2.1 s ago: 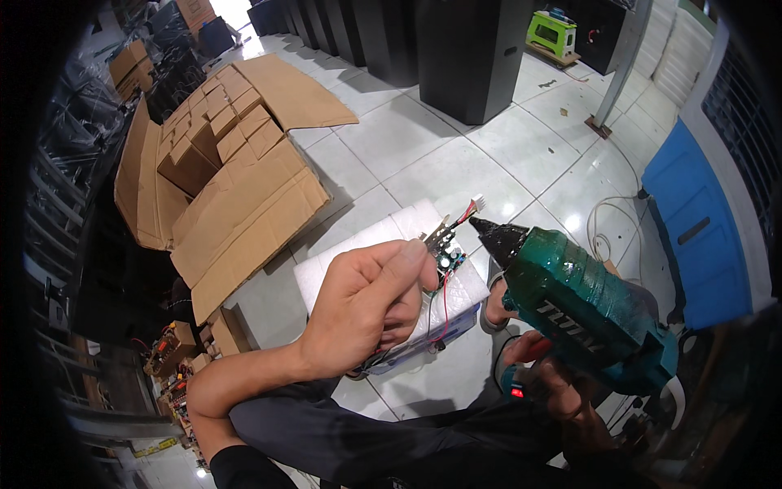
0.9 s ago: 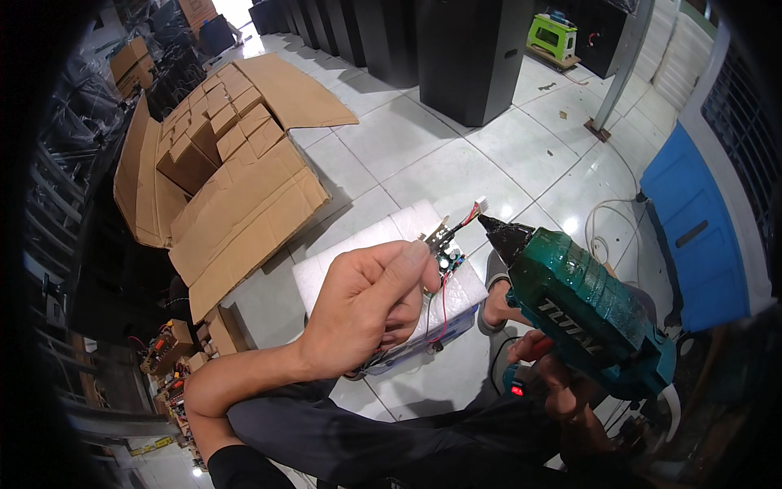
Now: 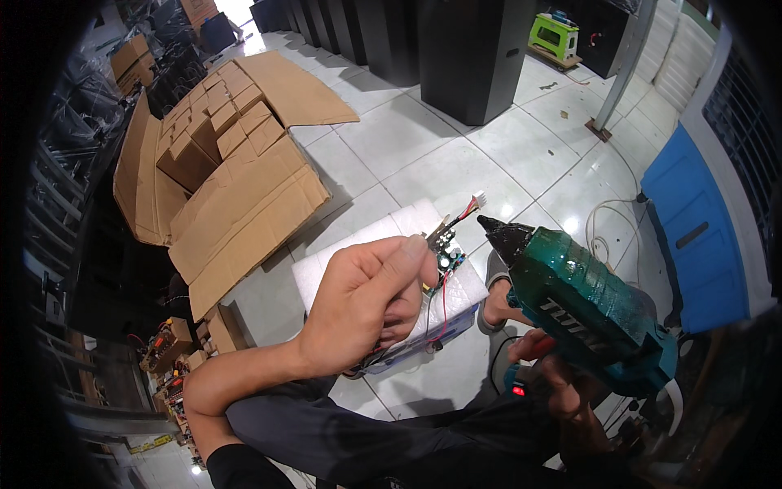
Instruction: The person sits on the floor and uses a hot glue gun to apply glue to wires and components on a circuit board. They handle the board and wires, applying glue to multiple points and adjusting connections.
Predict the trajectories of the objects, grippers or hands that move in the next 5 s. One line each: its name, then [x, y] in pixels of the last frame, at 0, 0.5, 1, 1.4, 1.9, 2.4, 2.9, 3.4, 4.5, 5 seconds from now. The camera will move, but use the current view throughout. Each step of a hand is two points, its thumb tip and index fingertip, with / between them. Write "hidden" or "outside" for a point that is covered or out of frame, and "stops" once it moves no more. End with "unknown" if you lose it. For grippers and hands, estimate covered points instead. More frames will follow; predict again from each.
teal hot glue gun: [583, 306] [582, 302] [589, 301] [577, 305] [574, 311] [588, 308] [588, 304] [637, 277] [625, 306] [623, 306]
black cable with white connector: [450, 225] [450, 227] [451, 228] [452, 229] [455, 231] [454, 231] [452, 231] [422, 219] [279, 151] [370, 165]
right hand: [538, 361]/[526, 340] [532, 359]/[522, 342] [534, 361]/[527, 333] [532, 365]/[522, 331] [543, 367]/[520, 333] [538, 368]/[515, 331] [543, 367]/[526, 322] [642, 334]/[605, 296] [626, 307]/[618, 318] [629, 308]/[634, 316]

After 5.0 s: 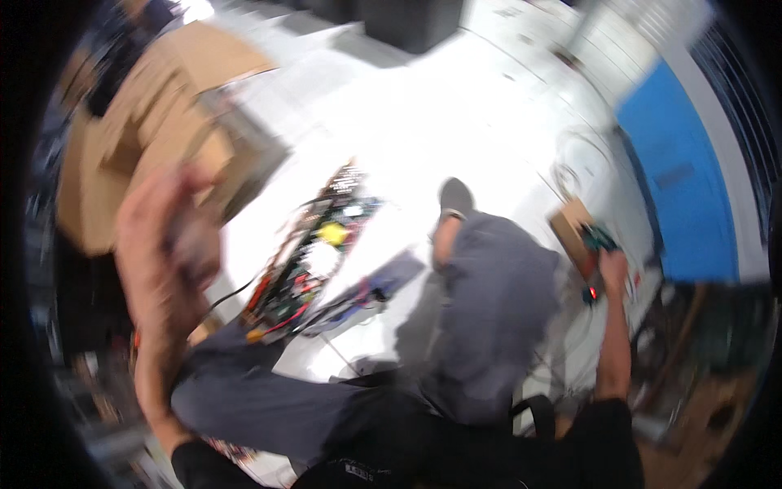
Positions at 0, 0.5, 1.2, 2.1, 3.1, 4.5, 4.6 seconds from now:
black cable with white connector: [205, 132] [158, 165] hidden hidden [167, 312] [152, 302] [151, 301]
left hand: [164, 171]/[206, 178] [134, 193]/[192, 200] [107, 183]/[170, 177] [104, 175]/[165, 170] [97, 177]/[149, 176] [96, 229]/[138, 190] [96, 229]/[138, 190]
right hand: [604, 248]/[611, 256] [514, 68]/[511, 57] [372, 217]/[350, 207] [372, 183]/[350, 183] [381, 203]/[405, 203] [412, 190]/[422, 187] [410, 188]/[421, 187]

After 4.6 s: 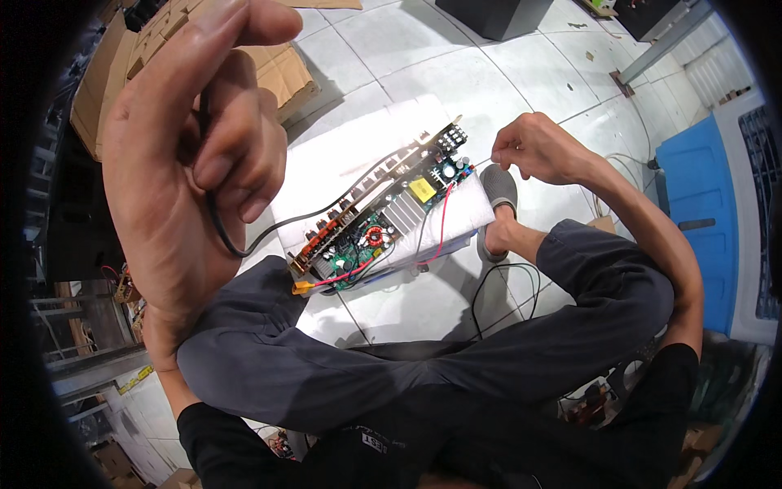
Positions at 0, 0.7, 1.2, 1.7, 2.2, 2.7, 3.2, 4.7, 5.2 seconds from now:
black cable with white connector: [210, 202] [214, 184] [211, 187] outside [391, 40] [438, 81] [440, 85] [437, 87] [437, 80]
left hand: [159, 61]/[252, 34] [188, 25]/[274, 22] [194, 20]/[273, 20] [246, 14]/[317, 45] [342, 60]/[371, 123] [389, 95]/[405, 161] [400, 104]/[413, 156] [392, 106]/[409, 148] [392, 90]/[402, 156]
right hand: [501, 159]/[508, 162] [501, 144]/[505, 153] [502, 145]/[516, 154] [499, 137]/[497, 127] [537, 45]/[503, 27] [516, 72]/[495, 72] [523, 67]/[503, 71] [526, 54]/[509, 89] [517, 59]/[503, 93]

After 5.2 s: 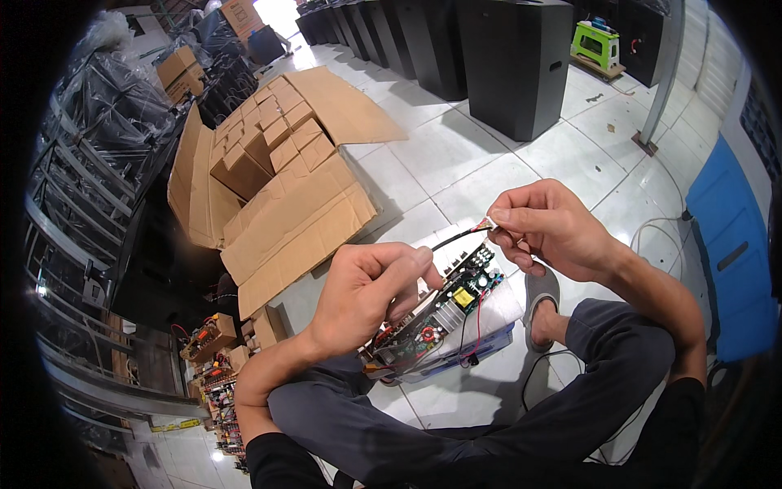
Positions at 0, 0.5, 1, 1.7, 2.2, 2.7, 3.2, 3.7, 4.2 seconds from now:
black cable with white connector: [448, 240] [446, 238] [424, 218] [424, 225] [428, 232] [425, 230] [426, 227] [425, 226] [454, 245]
left hand: [422, 252]/[433, 287] [417, 246]/[433, 287] [395, 226]/[408, 269] [395, 237]/[412, 277] [407, 253]/[424, 271] [413, 263]/[422, 262] [415, 262]/[419, 255] [416, 262]/[420, 255] [429, 276]/[432, 263]
right hand: [497, 214]/[493, 236] [492, 212]/[498, 240] [501, 196]/[493, 223] [498, 197]/[495, 225] [498, 205]/[493, 226] [495, 209]/[492, 230] [494, 212]/[491, 233] [493, 213]/[490, 233] [495, 212]/[490, 216]

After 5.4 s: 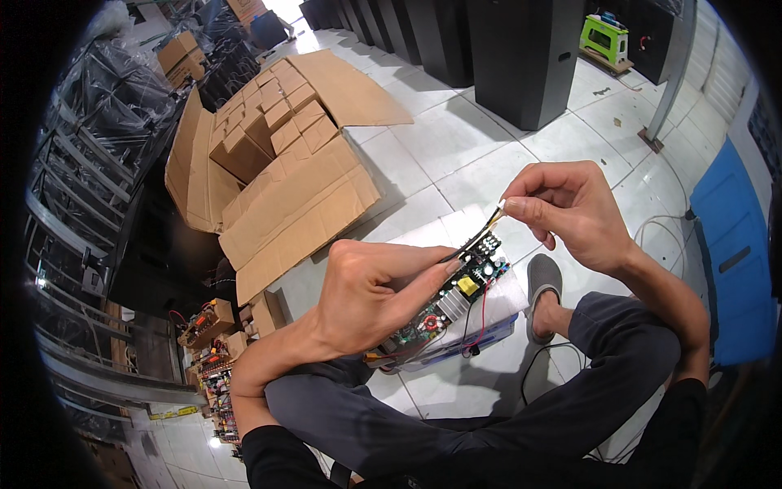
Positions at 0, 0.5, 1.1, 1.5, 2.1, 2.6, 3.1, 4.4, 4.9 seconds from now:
teal hot glue gun: hidden hidden hidden hidden hidden [660, 330] [693, 306] [634, 308] [641, 306]
black cable with white connector: [473, 240] [475, 236] [457, 224] [425, 193] [316, 295] [355, 173] [417, 190] [484, 219] [488, 221]
right hand: [509, 208]/[501, 207] [508, 206]/[502, 206] [517, 184]/[506, 199] [518, 186]/[509, 201] [618, 154]/[608, 157] [644, 353]/[656, 351] [677, 334]/[681, 330] [575, 358]/[579, 311] [580, 355]/[586, 313]

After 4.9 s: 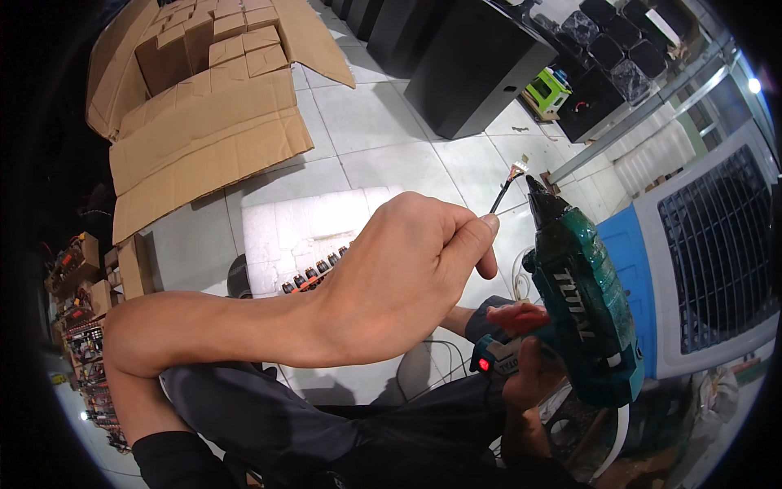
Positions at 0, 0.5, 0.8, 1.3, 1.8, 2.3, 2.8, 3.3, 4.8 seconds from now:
right hand: [525, 340]/[527, 304] [529, 337]/[530, 306] [528, 337]/[531, 305] [524, 338]/[532, 304] [529, 338]/[532, 304] [530, 338]/[530, 302] [530, 343]/[531, 306] [533, 344]/[527, 309] [539, 347]/[524, 306]

